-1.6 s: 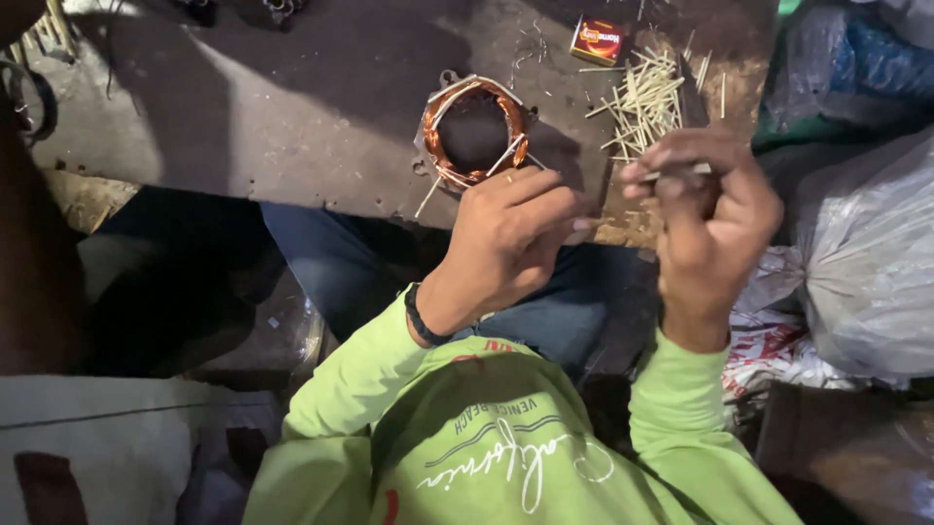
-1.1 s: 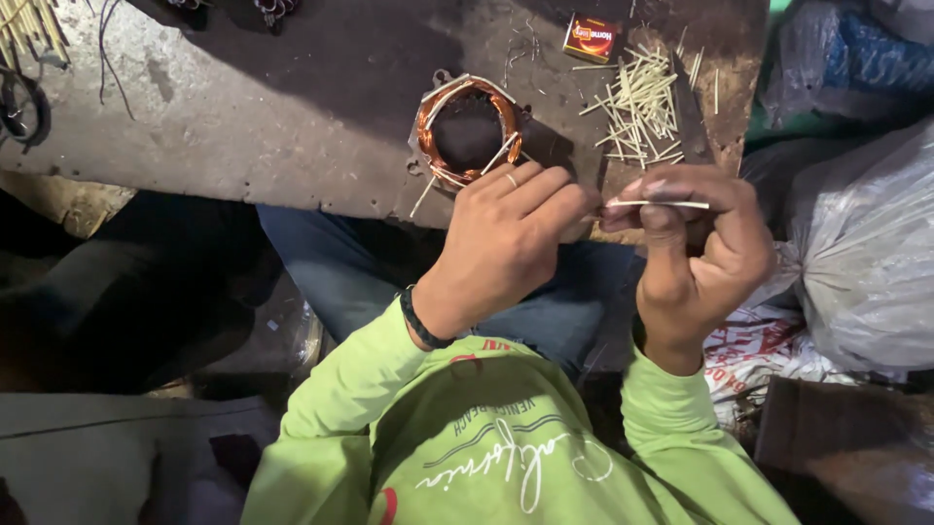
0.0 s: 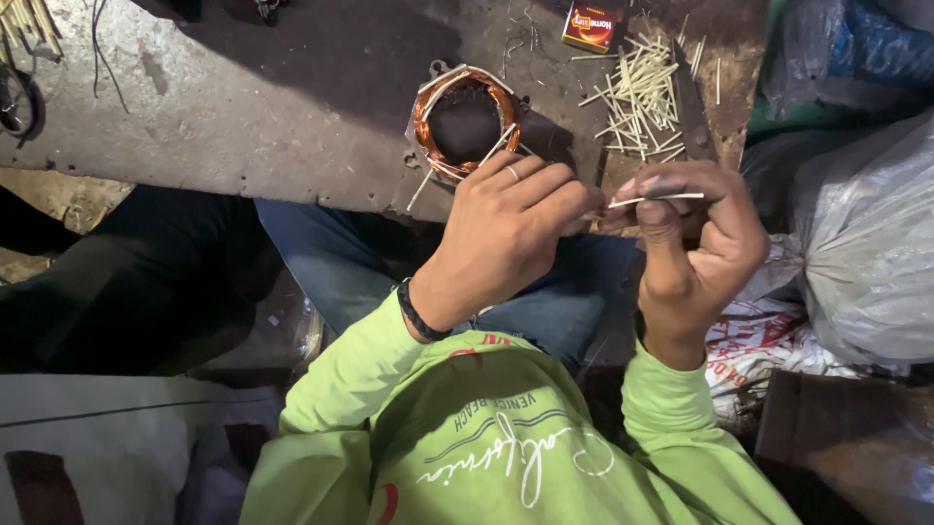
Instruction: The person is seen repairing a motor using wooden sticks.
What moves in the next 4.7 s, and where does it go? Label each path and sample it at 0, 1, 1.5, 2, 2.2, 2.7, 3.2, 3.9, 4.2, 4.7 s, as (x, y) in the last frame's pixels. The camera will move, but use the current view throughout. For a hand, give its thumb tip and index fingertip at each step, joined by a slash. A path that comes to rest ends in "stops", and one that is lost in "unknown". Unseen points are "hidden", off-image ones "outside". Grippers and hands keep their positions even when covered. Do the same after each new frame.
thin pale stick: hidden hidden hidden hidden hidden (663, 162) (646, 204) (634, 205) (627, 201) (618, 190)
left hand: (566, 223)/(589, 201) (574, 217)/(589, 197) (566, 212)/(581, 184) (570, 214)/(586, 188) (571, 214)/(583, 187) (576, 210)/(583, 183) (565, 213)/(584, 191) (574, 217)/(584, 182) (589, 219)/(599, 132) (591, 232)/(603, 140)
right hand: (643, 192)/(653, 195) (662, 199)/(667, 199) (631, 150)/(634, 135) (628, 144)/(629, 115) (638, 132)/(637, 113) (656, 161)/(655, 163) (645, 194)/(659, 187) (615, 187)/(631, 193) (619, 196)/(625, 185) (596, 191)/(599, 176)

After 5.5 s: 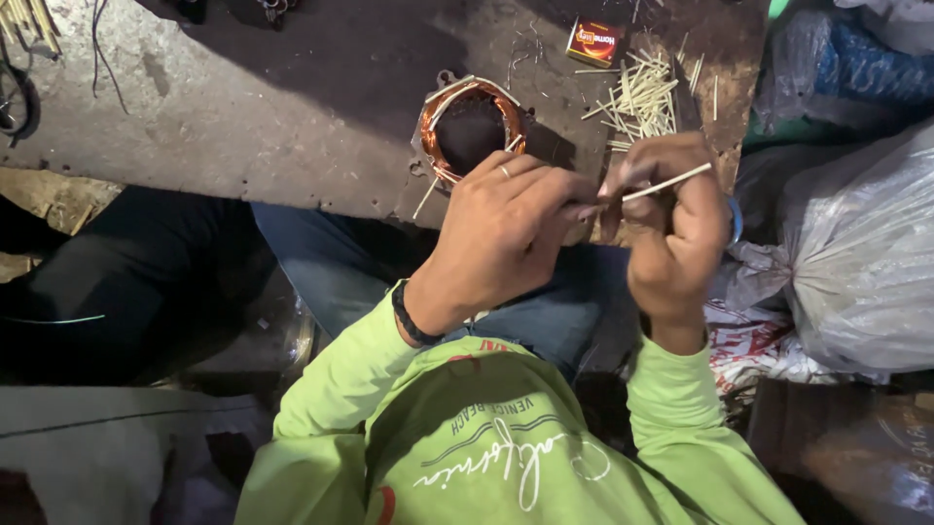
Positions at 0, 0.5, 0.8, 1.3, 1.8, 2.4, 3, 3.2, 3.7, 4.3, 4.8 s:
copper-wound stator with white sleeves and lacing: (471, 128) (471, 128) (471, 128) (471, 128) (471, 128) (471, 128) (471, 128) (471, 128) (471, 128) (393, 139) (92, 78)
thin pale stick: (667, 182) (644, 203) (619, 204) (585, 198) hidden hidden hidden hidden (496, 191) hidden hidden
left hand: (576, 214)/(585, 191) (582, 217)/(585, 193) (572, 208)/(575, 163) (529, 209)/(540, 188) (545, 239)/(558, 228) (504, 223)/(520, 195) (499, 200)/(515, 188) (504, 200)/(514, 195) (365, 169)/(382, 121) (411, 219)/(391, 169) (85, 87)/(94, 110)
right hand: (629, 181)/(635, 188) (628, 188)/(635, 192) (613, 196)/(615, 191) (596, 192)/(584, 183) (521, 213)/(527, 180) (553, 171)/(555, 160) (533, 204)/(536, 192) (571, 173)/(582, 167) (616, 201)/(616, 196) (607, 215)/(606, 209) (571, 217)/(571, 208)

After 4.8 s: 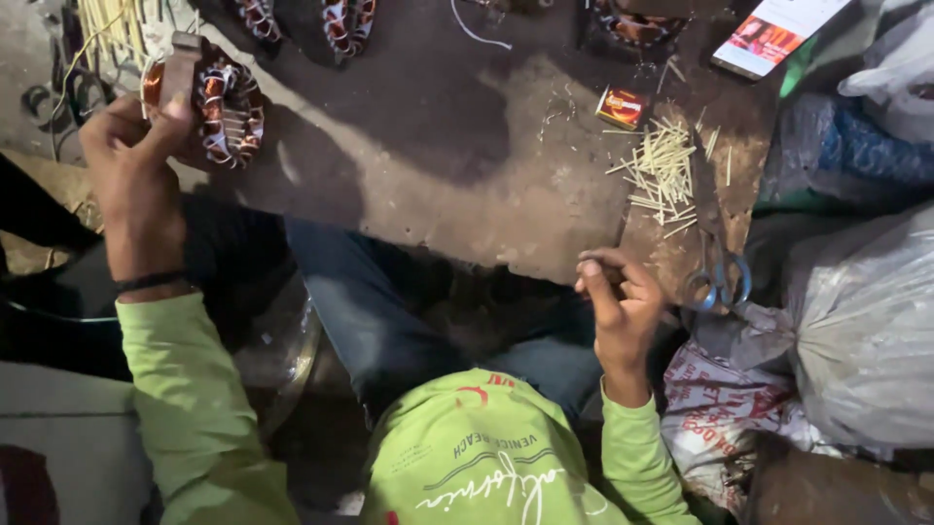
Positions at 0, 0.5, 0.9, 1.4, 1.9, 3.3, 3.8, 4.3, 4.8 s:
copper-wound stator with white sleeves and lacing: (204, 105) (245, 109) stops
bare copper-wound stator: hidden hidden hidden (494, 172) (522, 171) (522, 171) (522, 171) (522, 171) (514, 154)
left hand: (182, 108)/(183, 128) (189, 91)/(105, 25) (248, 5)/outside (464, 253)/(483, 200) (443, 251)/(452, 223) (499, 263)/(529, 230) (542, 350)/(559, 314) (422, 287)/(414, 264) (437, 228)/(404, 137)
right hand: (593, 264)/(593, 256) (599, 264)/(598, 255) (609, 274)/(608, 266) (610, 278)/(606, 271) (569, 258)/(528, 249) (546, 304)/(547, 301) (559, 273)/(567, 228) (751, 308)/(750, 284) (500, 294)/(500, 270)

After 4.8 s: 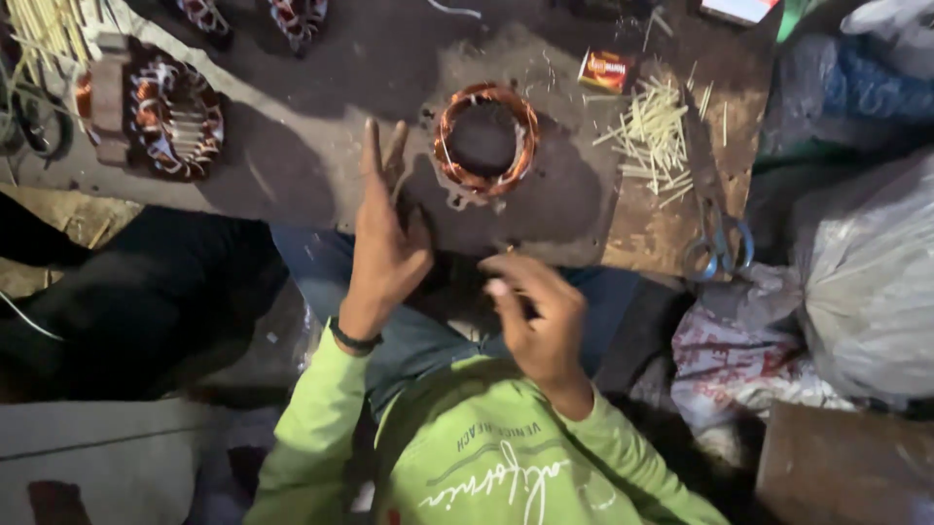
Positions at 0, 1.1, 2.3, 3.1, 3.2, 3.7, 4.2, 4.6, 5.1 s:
bare copper-wound stator: (483, 139) (482, 170) stops
left hand: (412, 223)/(366, 130) (509, 248)/(530, 236) (464, 353)/(463, 347) (413, 254)/(400, 210) (425, 269)/(418, 234) (493, 273)/(505, 250) (515, 308)/(525, 318) (503, 346)/(510, 334) (498, 256)/(519, 256)
right hand: (484, 287)/(482, 263) (551, 308)/(553, 310) (545, 221)/(560, 178) (507, 287)/(518, 247) (492, 283)/(497, 255) (527, 269)/(537, 259) (562, 268)/(553, 251) (504, 286)/(492, 277) (524, 339)/(516, 334)

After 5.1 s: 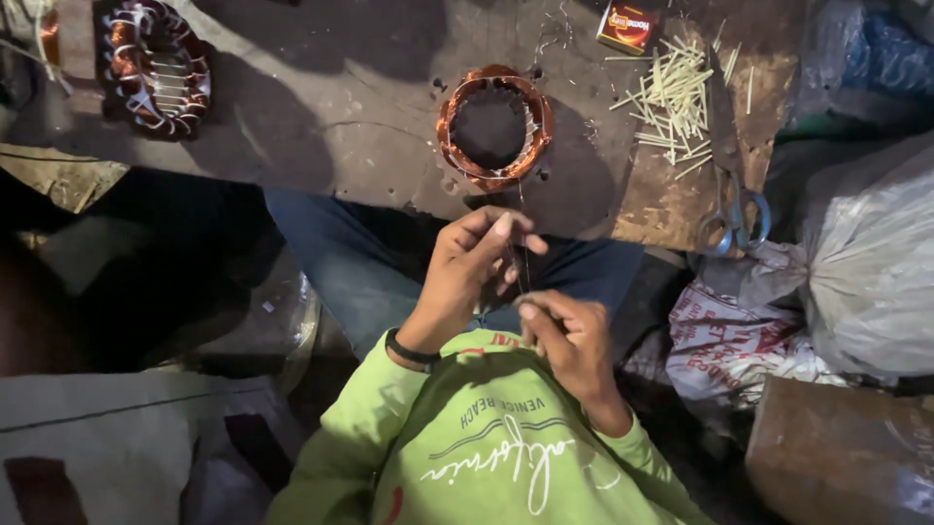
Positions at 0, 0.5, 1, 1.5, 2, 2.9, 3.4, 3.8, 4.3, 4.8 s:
left hand: (501, 222)/(523, 223) (517, 291)/(523, 292) (512, 248)/(535, 200) (344, 280)/(326, 246) (432, 180)/(387, 71) (536, 239)/(555, 248) (524, 264)/(528, 230) (514, 234)/(542, 204) (515, 272)/(542, 255) (509, 257)/(528, 238)
right hand: (526, 309)/(518, 304) (562, 232)/(546, 223) (551, 302)/(540, 299) (538, 220)/(556, 169) (506, 266)/(538, 223) (583, 241)/(580, 229) (575, 211)/(565, 208) (573, 323)/(558, 317) (552, 209)/(538, 191) (578, 201)/(554, 185)

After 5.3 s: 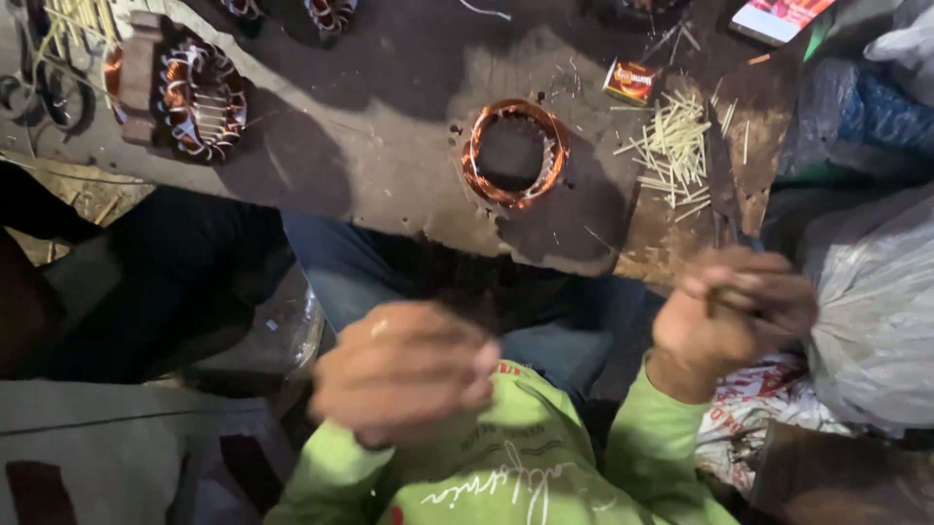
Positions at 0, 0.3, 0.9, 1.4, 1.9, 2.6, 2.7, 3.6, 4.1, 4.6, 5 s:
left hand: (482, 384)/(474, 376) (407, 259)/(382, 229) (443, 253)/(397, 210) (443, 230)/(436, 207) (525, 236)/(527, 217) (386, 258)/(387, 261) (473, 281)/(473, 275) (537, 336)/(550, 316) (525, 256)/(557, 227) (519, 238)/(543, 224) (521, 249)/(542, 229)
right hand: (735, 326)/(747, 285) (603, 213)/(618, 174) (561, 241)/(579, 203) (534, 251)/(564, 217) (631, 233)/(628, 231) (507, 278)/(587, 218) (526, 231)/(547, 205) (541, 245)/(550, 218) (559, 254)/(564, 251) (569, 251)/(568, 242) (549, 255)/(562, 263)

